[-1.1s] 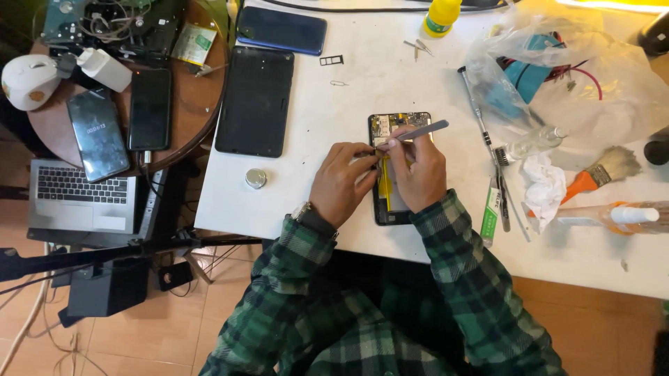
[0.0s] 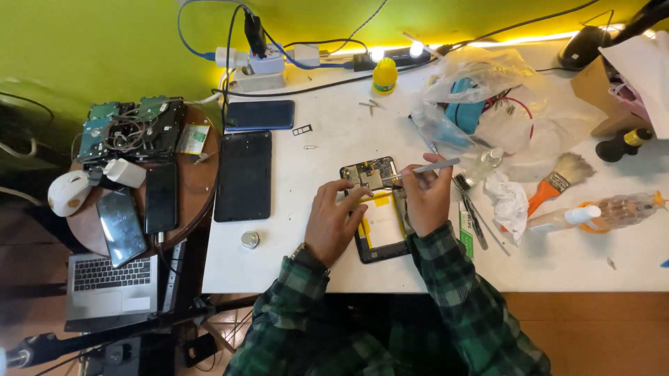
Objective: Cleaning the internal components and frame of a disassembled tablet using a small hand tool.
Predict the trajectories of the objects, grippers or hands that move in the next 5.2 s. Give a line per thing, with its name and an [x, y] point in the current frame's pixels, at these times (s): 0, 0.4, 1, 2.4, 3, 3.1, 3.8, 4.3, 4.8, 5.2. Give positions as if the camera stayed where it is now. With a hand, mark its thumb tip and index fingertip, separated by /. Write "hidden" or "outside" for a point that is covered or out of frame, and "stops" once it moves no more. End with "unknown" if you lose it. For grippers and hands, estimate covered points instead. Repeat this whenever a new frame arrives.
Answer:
silver metal tweezers: [426, 168] [435, 166] [423, 184] stops
left hand: [364, 206]/[365, 190] [365, 194]/[366, 186] stops
right hand: [404, 173]/[426, 157] [428, 164]/[425, 153] [374, 195]/[368, 188] [375, 193]/[372, 191] stops

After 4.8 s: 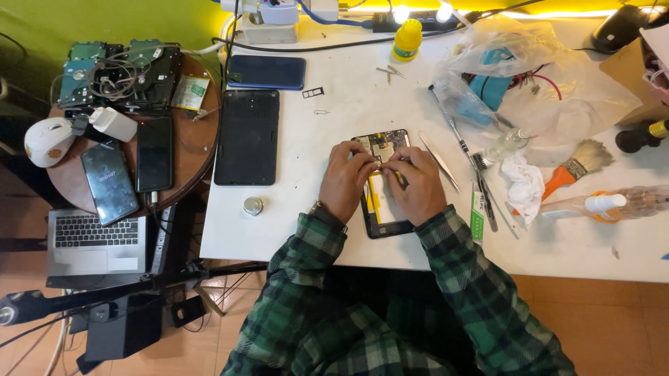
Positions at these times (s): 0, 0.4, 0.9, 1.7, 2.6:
left hand: [377, 164]/[372, 164] [377, 165]/[373, 163] [375, 164]/[372, 162] [374, 165]/[369, 145] [372, 163]/[368, 144]

